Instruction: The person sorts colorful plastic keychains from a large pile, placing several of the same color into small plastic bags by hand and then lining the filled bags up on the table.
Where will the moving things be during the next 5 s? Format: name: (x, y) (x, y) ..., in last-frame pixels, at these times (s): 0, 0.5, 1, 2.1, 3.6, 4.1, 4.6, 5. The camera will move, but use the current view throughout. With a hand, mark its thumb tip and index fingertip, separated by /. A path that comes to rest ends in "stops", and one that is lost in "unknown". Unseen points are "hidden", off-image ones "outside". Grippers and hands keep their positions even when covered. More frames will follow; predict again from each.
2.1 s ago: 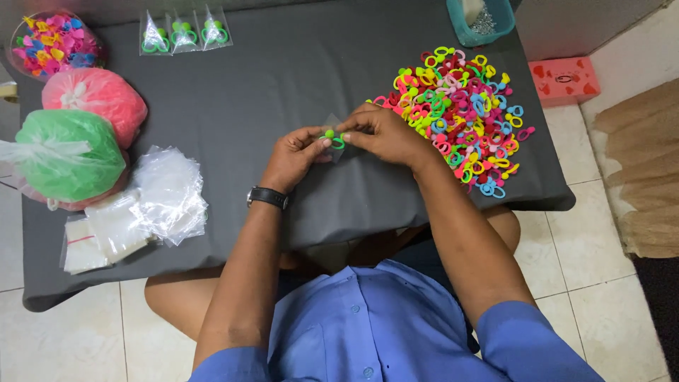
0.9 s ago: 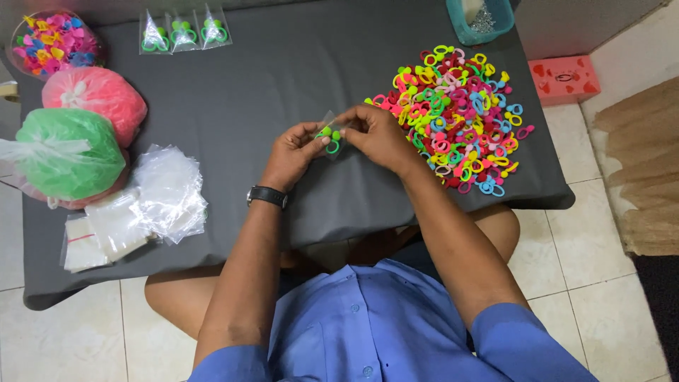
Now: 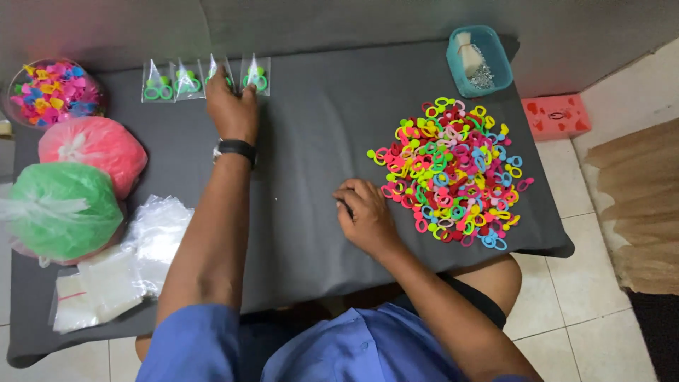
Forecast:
small clear plastic bag: hidden hidden hidden hidden (250, 221) (342, 209) (358, 204) (371, 206)
left hand: (251, 87)/(221, 64) (287, 112)/(277, 90) (292, 110)/(276, 85) (169, 249)/(154, 239) (251, 213)/(251, 208) (338, 204)/(332, 192) (358, 209)/(345, 176) (371, 228)/(365, 185)
right hand: (341, 205)/(336, 197) (340, 199)/(335, 195) (340, 198)/(336, 195) (341, 207)/(337, 204) (339, 207)/(336, 202) (354, 198)/(353, 197) (368, 203)/(368, 198) (373, 208)/(362, 205)

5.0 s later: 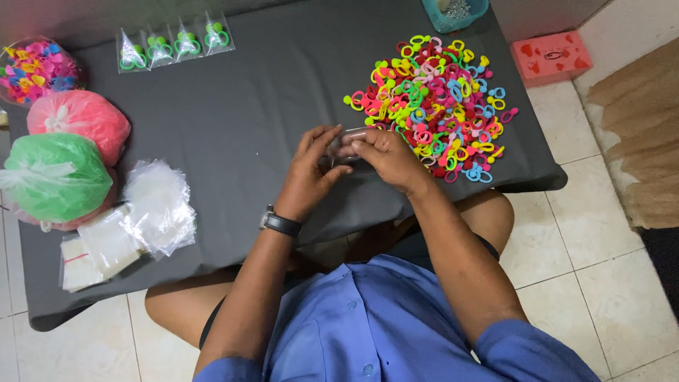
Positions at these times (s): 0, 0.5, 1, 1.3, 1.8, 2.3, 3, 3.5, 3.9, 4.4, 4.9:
small clear plastic bag: (348, 144) (307, 119) (293, 102) stops
green ring keychain: hidden hidden hidden hidden hidden hidden hidden hidden (407, 83) (424, 87) (425, 92)
left hand: (351, 168)/(339, 124) (320, 134)/(304, 104) (302, 118)/(280, 92) stops
right hand: (349, 145)/(338, 143) (390, 115)/(389, 100) (446, 137)/(445, 125) (406, 147)/(411, 136) (436, 108)/(437, 100) (400, 140)/(400, 131) (425, 106)/(427, 86) (449, 70)/(446, 60) (422, 81)/(415, 65) (440, 86)/(429, 71) (440, 98)/(435, 83)

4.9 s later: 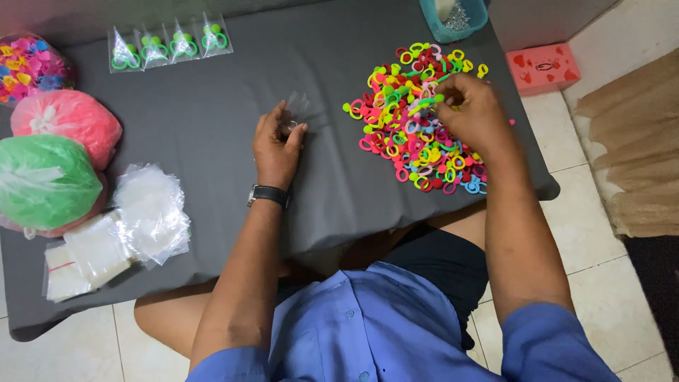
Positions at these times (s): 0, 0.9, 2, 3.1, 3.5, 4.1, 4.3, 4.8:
small clear plastic bag: (295, 111) (303, 115) (301, 128) (309, 130) stops
green ring keychain: (425, 103) (401, 90) (308, 131) (304, 139) (306, 137) (298, 132) stops
left hand: (302, 126)/(283, 103) (308, 132)/(292, 105) (314, 145)/(294, 113) (314, 146)/(301, 117) (311, 144)/(301, 120) (303, 140)/(298, 123) stops
right hand: (440, 109)/(436, 95) (402, 101)/(402, 79) (313, 131)/(309, 117) (315, 130)/(315, 119) (319, 132)/(320, 124) (351, 118)/(349, 103) (428, 81)/(424, 67) (457, 68)/(451, 56)

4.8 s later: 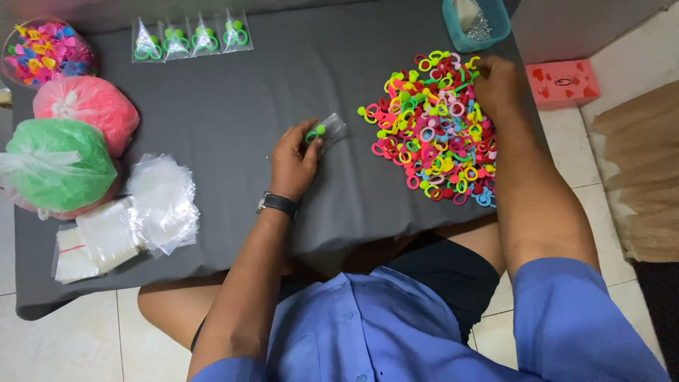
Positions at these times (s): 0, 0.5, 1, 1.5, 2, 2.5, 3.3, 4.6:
small clear plastic bag: (327, 131) (330, 133) (334, 139) (336, 136) (338, 136) (340, 136) (337, 140) (336, 145)
green ring keychain: (315, 134) (321, 137) (323, 141) stops
green ring keychain: (470, 74) (441, 80) (364, 119) (416, 105) (354, 126) (352, 129) (344, 136) (332, 155)
right hand: (479, 78)/(474, 65) (452, 77)/(455, 64) (373, 115)/(372, 104) (428, 106)/(428, 93) (360, 129)/(358, 117) (361, 125)/(360, 113) (352, 142)/(348, 124) (344, 154)/(341, 122)

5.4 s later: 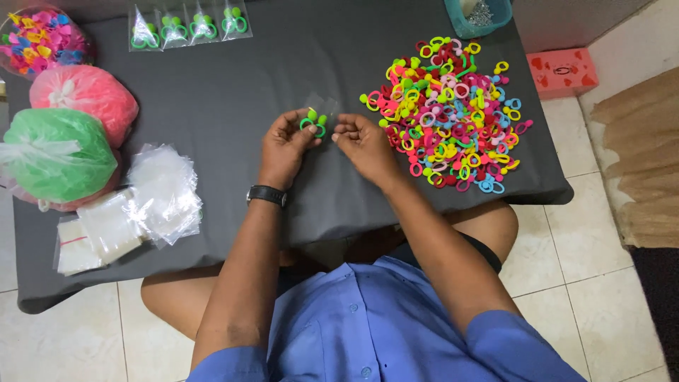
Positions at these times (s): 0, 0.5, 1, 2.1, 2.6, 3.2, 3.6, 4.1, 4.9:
small clear plastic bag: (318, 117) (303, 92) (272, 30) (266, 9) (265, 15) stops
green ring keychain: (309, 121) (295, 99) (266, 34) (261, 11) (259, 18) stops
green ring keychain: (320, 127) (307, 102) (278, 37) (272, 13) (269, 18) stops
small clear plastic bag: hidden hidden hidden hidden hidden (161, 185) (131, 169) (325, 160) (349, 159)
small clear plastic bag: hidden hidden hidden hidden hidden hidden (127, 152) (157, 141) (157, 141)
left hand: (314, 128)/(308, 111) (301, 104)/(293, 93) (270, 39)/(249, 8) (302, 51)/(282, 27) (298, 66)/(285, 35) (176, 194)/(168, 186) (135, 177)/(126, 175) (323, 155)/(323, 149) (351, 150)/(350, 143)
right hand: (336, 137)/(340, 117) (341, 145)/(341, 131) (337, 148)/(330, 136) (336, 146)/(329, 135) (334, 146)/(329, 136) (334, 154)/(330, 149) (336, 155)/(332, 151) (341, 166)/(338, 140) (362, 147)/(364, 142)

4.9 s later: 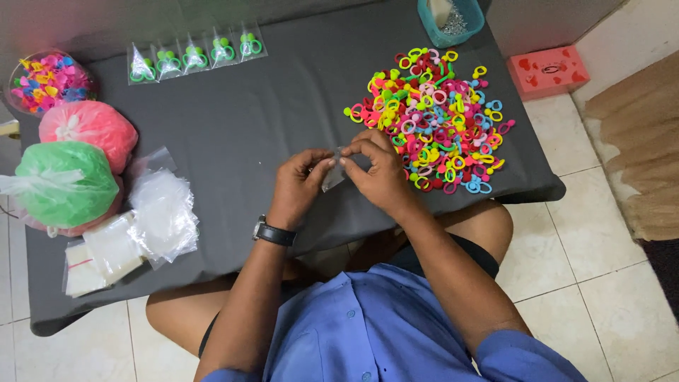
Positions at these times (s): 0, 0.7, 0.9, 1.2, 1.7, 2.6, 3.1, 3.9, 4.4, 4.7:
small clear plastic bag: (333, 170) (338, 168) (340, 158) (334, 154) (321, 144) (324, 138) (332, 139) (320, 129) (326, 142) (323, 139)
green ring keychain: hidden hidden hidden hidden hidden (397, 97) (347, 124) (324, 122) (321, 138) (319, 138)
left hand: (335, 162)/(333, 155) (323, 160)/(341, 151) (330, 161)/(324, 134) (339, 167)/(332, 136) (326, 160)/(305, 129) (331, 155)/(314, 125) (338, 159)/(318, 126) (327, 144)/(302, 113) (330, 148)/(321, 124) (330, 147)/(320, 122)
right hand: (344, 157)/(345, 152) (342, 166)/(333, 160) (350, 158)/(337, 155) (345, 151)/(339, 147) (382, 108)/(392, 87) (402, 95)/(406, 83) (356, 128)/(351, 113) (332, 122)/(328, 108) (325, 132)/(321, 119) (331, 134)/(323, 111)

